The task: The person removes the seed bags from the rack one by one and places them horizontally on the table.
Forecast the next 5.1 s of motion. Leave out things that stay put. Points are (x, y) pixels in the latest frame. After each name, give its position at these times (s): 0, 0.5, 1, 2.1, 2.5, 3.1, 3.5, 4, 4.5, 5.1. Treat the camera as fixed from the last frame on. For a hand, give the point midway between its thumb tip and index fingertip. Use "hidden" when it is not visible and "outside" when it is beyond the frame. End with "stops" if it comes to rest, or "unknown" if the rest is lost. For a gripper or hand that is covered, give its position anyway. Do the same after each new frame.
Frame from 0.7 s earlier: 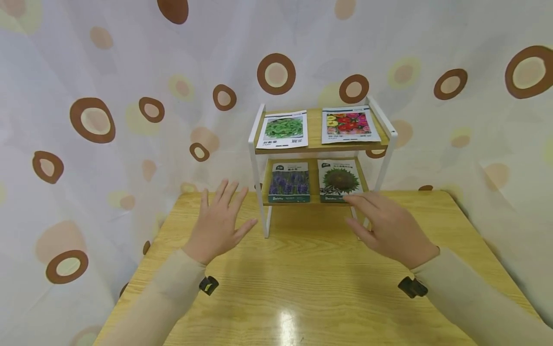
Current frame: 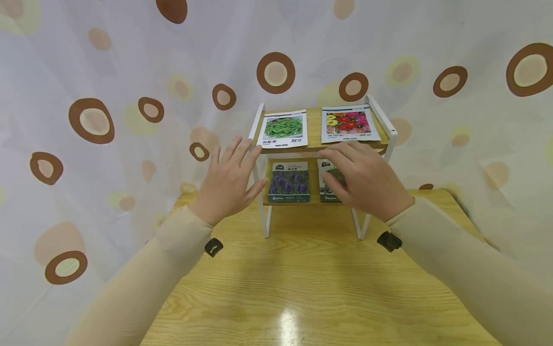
green herb seed packet: (283, 128) (283, 128) (284, 129) (286, 135) (286, 142) (288, 148) (289, 150) (288, 152) (288, 164) (283, 187)
left hand: (271, 164) (280, 146) (281, 147) (281, 153) (281, 160) (270, 152) (270, 155) (270, 159) (270, 174) (264, 194)
right hand: (326, 164) (311, 150) (303, 148) (307, 155) (308, 162) (316, 158) (319, 152) (317, 155) (318, 169) (312, 194)

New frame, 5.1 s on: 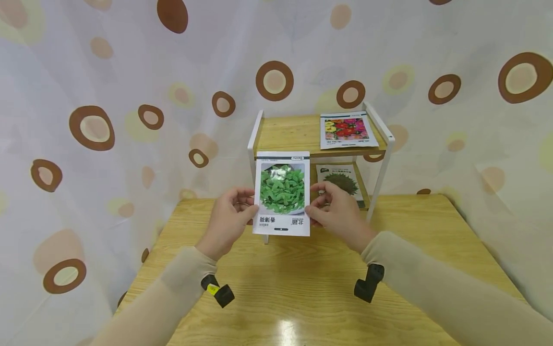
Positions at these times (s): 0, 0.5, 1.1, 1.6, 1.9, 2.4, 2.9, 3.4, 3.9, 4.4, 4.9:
green herb seed packet: (283, 192) (271, 218) (250, 239) (240, 257) (235, 263) (235, 278) (238, 282) stops
left hand: (264, 199) (255, 226) (238, 243) (229, 255) (226, 262) (227, 274) (231, 281) stops
right hand: (312, 199) (301, 223) (279, 241) (267, 253) (263, 260) (263, 275) (264, 279) stops

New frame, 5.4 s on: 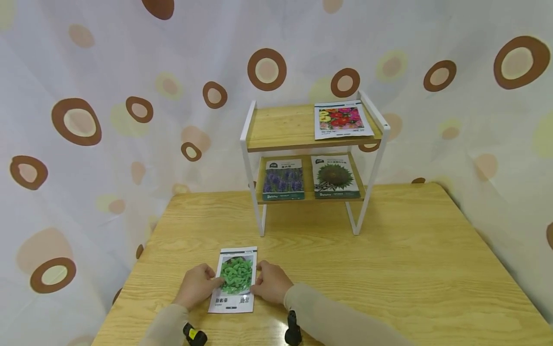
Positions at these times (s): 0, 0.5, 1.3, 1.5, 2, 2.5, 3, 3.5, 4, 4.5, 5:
left hand: (227, 275) (231, 266) (252, 248) (258, 243) (271, 225) (283, 204) (299, 160) (316, 125) (320, 129) (328, 132) (327, 137)
right hand: (261, 273) (264, 273) (291, 256) (297, 250) (309, 234) (325, 212) (342, 169) (355, 122) (359, 130) (359, 134) (360, 137)

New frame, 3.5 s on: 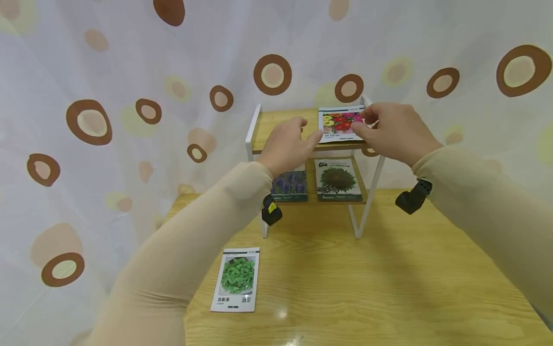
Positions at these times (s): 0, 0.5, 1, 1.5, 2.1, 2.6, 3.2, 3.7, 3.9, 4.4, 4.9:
colorful flower seed packet: (345, 123) (343, 123) (342, 125) (340, 124) (342, 124) (341, 125) (341, 133) (340, 135) (340, 135) (336, 137) (340, 141)
left hand: (320, 129) (323, 132) (331, 136) (330, 140) (329, 140) (329, 142) (327, 145) (325, 145) (324, 146) (325, 153) (321, 150)
right hand: (358, 126) (362, 134) (362, 138) (362, 141) (365, 137) (363, 140) (364, 145) (363, 147) (363, 148) (362, 149) (366, 142)

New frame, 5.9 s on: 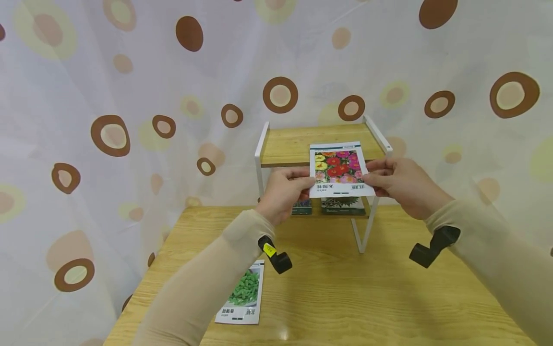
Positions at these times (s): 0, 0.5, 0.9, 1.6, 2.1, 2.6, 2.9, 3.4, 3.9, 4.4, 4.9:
colorful flower seed packet: (339, 169) (335, 180) (330, 192) (319, 215) (312, 240) (309, 260) (305, 270) (299, 280) (297, 285) stops
left hand: (319, 175) (315, 189) (310, 202) (301, 221) (295, 242) (293, 260) (291, 271) (287, 282) (285, 288) stops
right hand: (366, 172) (362, 185) (358, 196) (346, 217) (338, 240) (333, 260) (330, 270) (324, 280) (321, 286) (319, 288) (317, 288)

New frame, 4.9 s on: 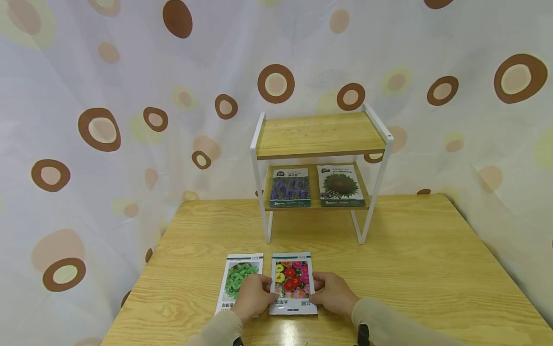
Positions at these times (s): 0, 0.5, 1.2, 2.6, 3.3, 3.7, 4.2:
left hand: (282, 285) (283, 285) (283, 290) (277, 263) (278, 222) (291, 212) (297, 199)
right hand: (316, 283) (316, 282) (316, 283) (318, 282) (323, 257) (329, 220) (318, 200)

